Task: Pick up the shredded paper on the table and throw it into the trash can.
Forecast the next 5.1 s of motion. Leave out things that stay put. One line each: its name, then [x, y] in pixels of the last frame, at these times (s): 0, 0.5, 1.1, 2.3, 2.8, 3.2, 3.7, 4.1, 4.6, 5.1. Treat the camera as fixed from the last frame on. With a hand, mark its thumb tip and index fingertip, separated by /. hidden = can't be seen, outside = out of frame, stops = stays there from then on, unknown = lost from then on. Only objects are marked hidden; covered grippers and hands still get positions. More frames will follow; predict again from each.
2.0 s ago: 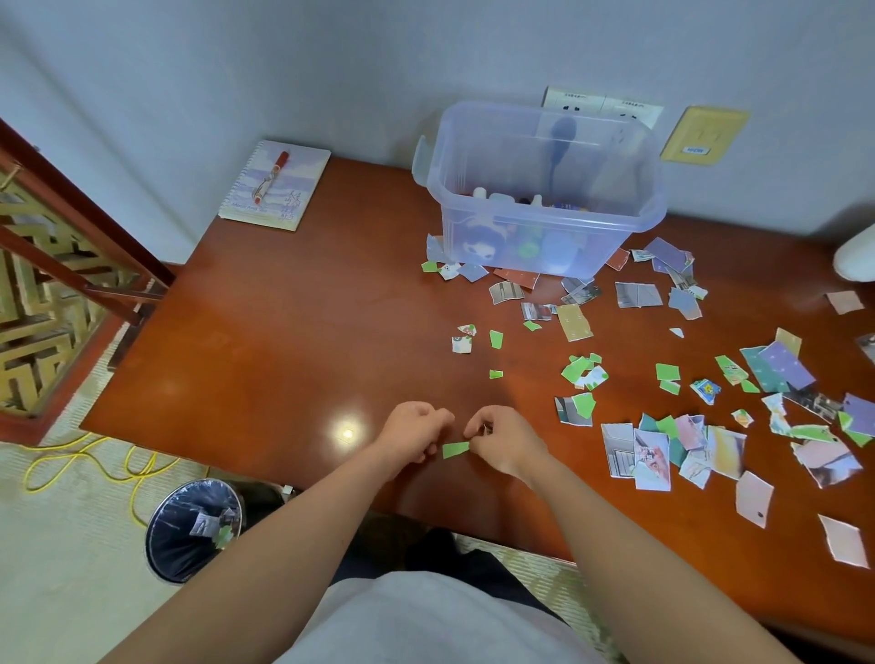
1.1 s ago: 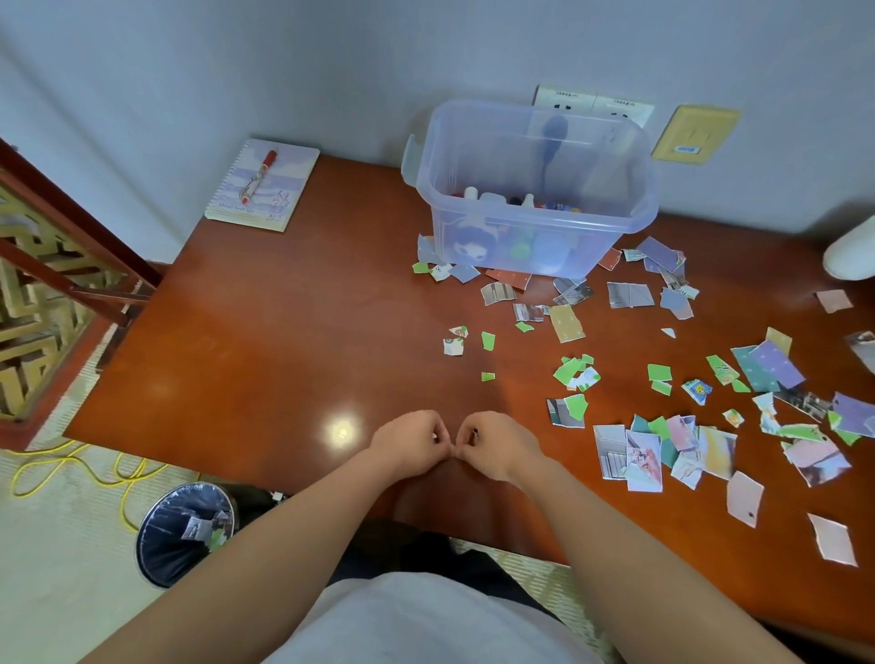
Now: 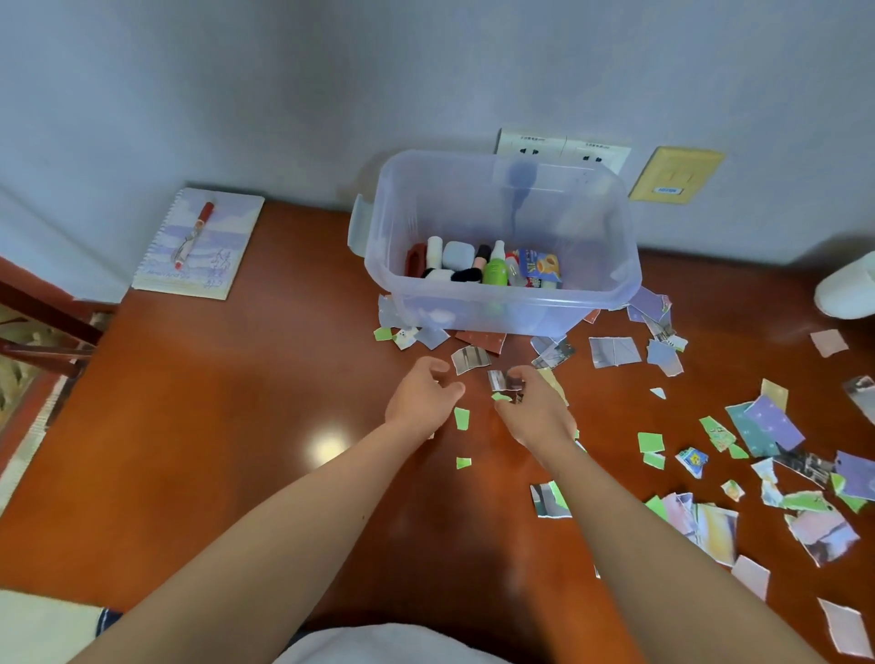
bunch of green and gray paper scraps: hidden hidden [453, 389] hidden hidden hidden [398, 428] [396, 431] [393, 434] [390, 436]
striped gray paper scrap: [503, 382] [498, 384] [525, 396] hidden hidden hidden [480, 450] [470, 446] [458, 440] [446, 435]
white paper scrap: [425, 429] [425, 429] [425, 429] [425, 429] [425, 429] [425, 429] [425, 429] [425, 429] [411, 416] [387, 428]
left hand: [460, 381]/[449, 367] [480, 362]/[464, 350] [463, 371]/[467, 367] [471, 419]/[458, 411] [469, 418]/[456, 404] [454, 402]/[442, 411] [406, 415]/[413, 415] [427, 421]/[411, 417] [408, 418]/[397, 427] [379, 435]/[385, 425]
right hand: [500, 395]/[507, 369] [510, 388]/[505, 372] [521, 387]/[517, 378] [499, 409]/[497, 410] [468, 465]/[465, 450] [468, 453]/[462, 454] [455, 437]/[461, 434] [442, 402]/[446, 407] [431, 404]/[432, 396] [430, 417]/[432, 411]

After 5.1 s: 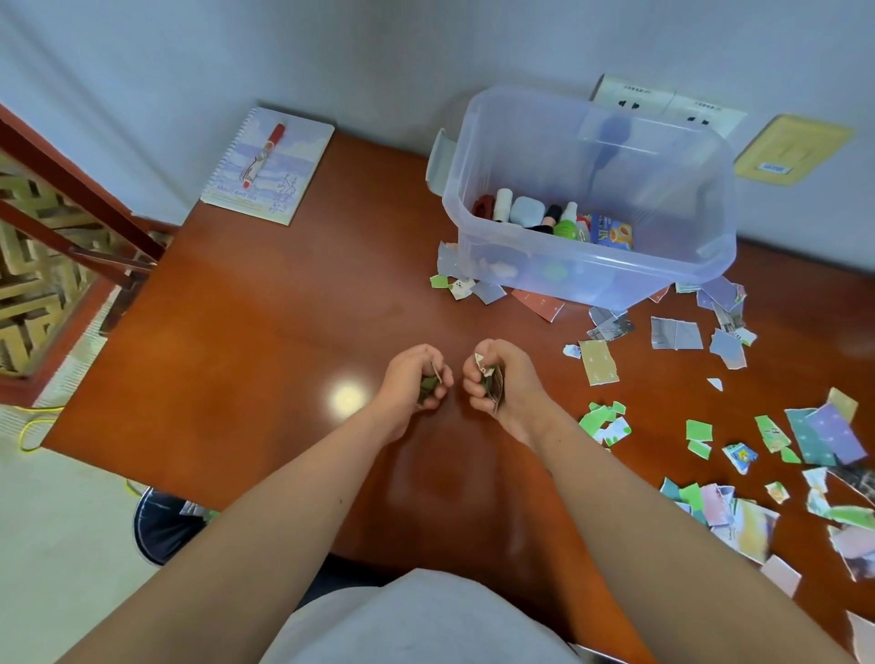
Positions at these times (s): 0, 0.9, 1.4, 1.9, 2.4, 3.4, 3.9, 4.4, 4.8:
bunch of green and gray paper scraps: [429, 385] [166, 460] [183, 516] [220, 517] [211, 510] [211, 510] hidden hidden hidden
left hand: [427, 378]/[436, 369] [27, 458]/[28, 475] [51, 515]/[106, 503] [115, 523]/[157, 509] [84, 531]/[126, 517] [24, 342]/[41, 338] [235, 325]/[257, 325] [446, 275]/[455, 280] [500, 192]/[481, 164]
right hand: [482, 367]/[486, 362] [48, 445]/[36, 455] [81, 502]/[66, 508] [143, 495]/[149, 503] [131, 505]/[133, 506] [46, 351]/[36, 333] [270, 355]/[267, 331] [499, 302]/[486, 296] [541, 236]/[541, 246]

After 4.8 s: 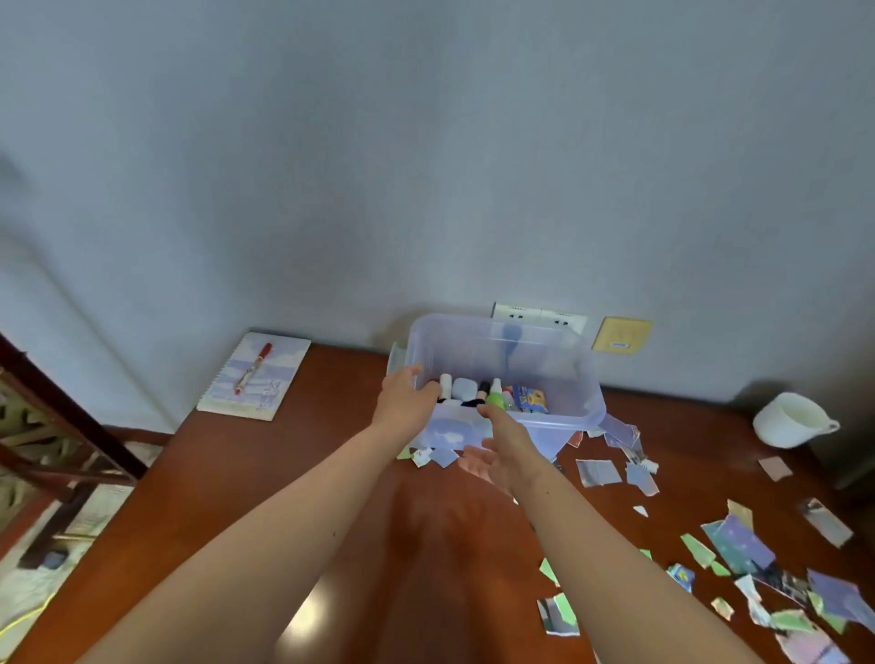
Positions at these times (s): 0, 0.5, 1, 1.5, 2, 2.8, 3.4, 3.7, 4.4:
clear plastic storage box: [500, 383] [501, 385] [463, 363] [353, 376] [324, 383] [316, 373] [308, 374] stops
left hand: [438, 384]/[423, 366] [419, 385]/[413, 365] [377, 367]/[359, 362] [273, 401]/[243, 410] [274, 422]/[253, 448] [292, 424]/[261, 445] [396, 414]/[398, 390] [421, 448]/[414, 424] [422, 440]/[405, 407]
right hand: [471, 409]/[473, 414] [467, 404]/[475, 414] [448, 391]/[450, 402] [358, 397]/[367, 403] [358, 387]/[365, 396] [368, 379]/[376, 367] [435, 422]/[434, 406] [460, 445]/[458, 425] [434, 424]/[429, 397]

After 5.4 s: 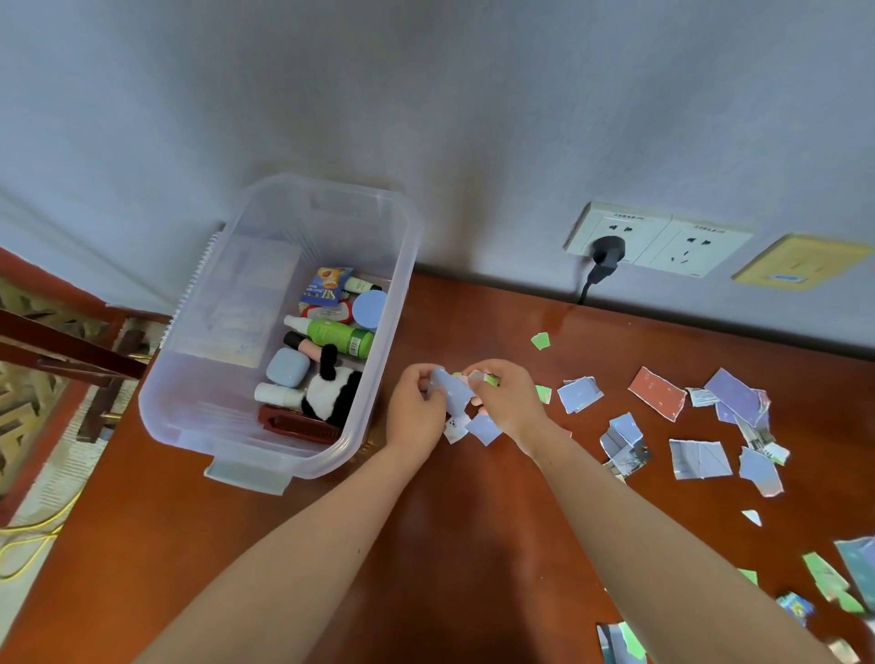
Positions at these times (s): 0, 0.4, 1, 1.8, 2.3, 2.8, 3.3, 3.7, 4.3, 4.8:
red dotted paper scrap: [550, 432] [550, 432] [550, 432] [550, 432] [550, 432] [550, 432] [550, 432] [541, 429] [542, 429] [545, 381]
square green paper scrap: [543, 394] [543, 394] [543, 394] [543, 394] [543, 394] [543, 394] [543, 394] [541, 394] [603, 396] hidden
left hand: [434, 390]/[438, 370] [422, 393]/[432, 401] [463, 432]/[456, 414] [436, 399]/[425, 415] [445, 420]/[437, 411] [445, 410]/[432, 414] [502, 382]/[508, 385] [543, 430]/[529, 398] [534, 425]/[524, 404] [530, 377]/[537, 374]
right hand: [476, 377]/[463, 378] [501, 382]/[495, 399] [483, 426]/[492, 418] [463, 399]/[478, 404] [465, 375]/[474, 365] [472, 383]/[476, 385] [549, 376]/[548, 377] [549, 398]/[539, 375] [580, 403]/[578, 405] [590, 397]/[588, 388]

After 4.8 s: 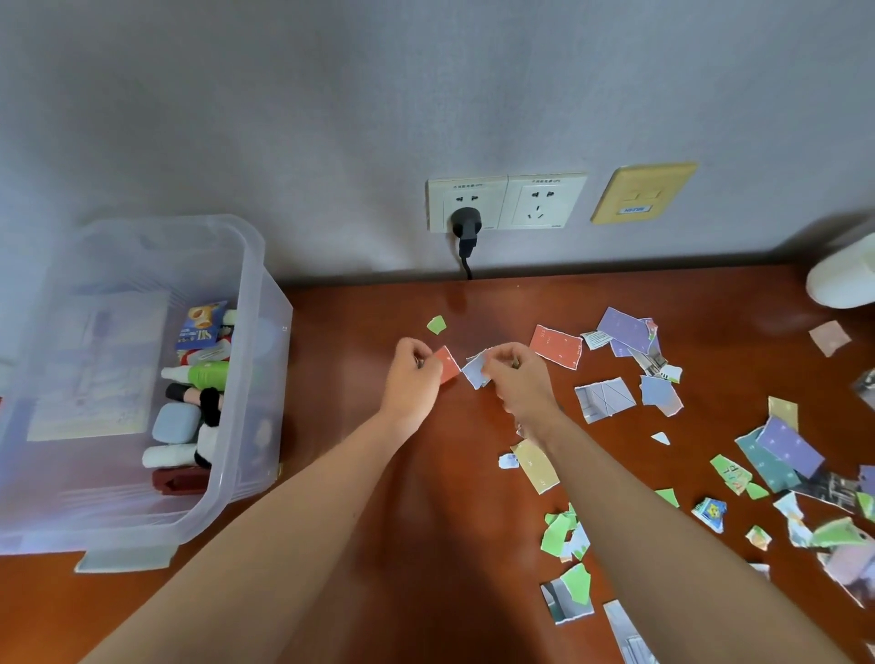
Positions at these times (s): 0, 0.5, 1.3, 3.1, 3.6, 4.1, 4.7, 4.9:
red dotted paper scrap: [444, 364] hidden hidden hidden outside outside outside outside
pentagonal green paper scrap: [436, 324] [436, 324] [435, 341] hidden outside outside outside outside
pale blue paper scrap: [477, 370] [478, 365] [485, 366] hidden outside outside outside outside
left hand: [429, 364]/[433, 359] [420, 327]/[434, 329] [445, 334]/[429, 333] unknown

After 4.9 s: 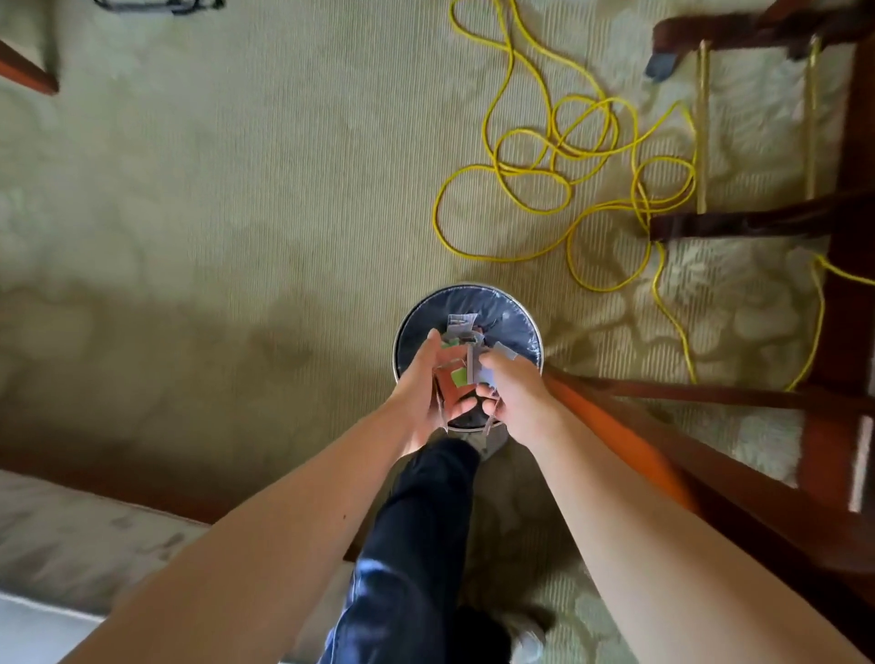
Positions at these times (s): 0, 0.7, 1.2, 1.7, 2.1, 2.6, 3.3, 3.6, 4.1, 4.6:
left hand: [436, 332]/[473, 357] [463, 358]/[470, 363] [675, 606]/[696, 627] unknown
right hand: [483, 361]/[475, 359] [513, 366]/[509, 351] outside/[748, 612] unknown

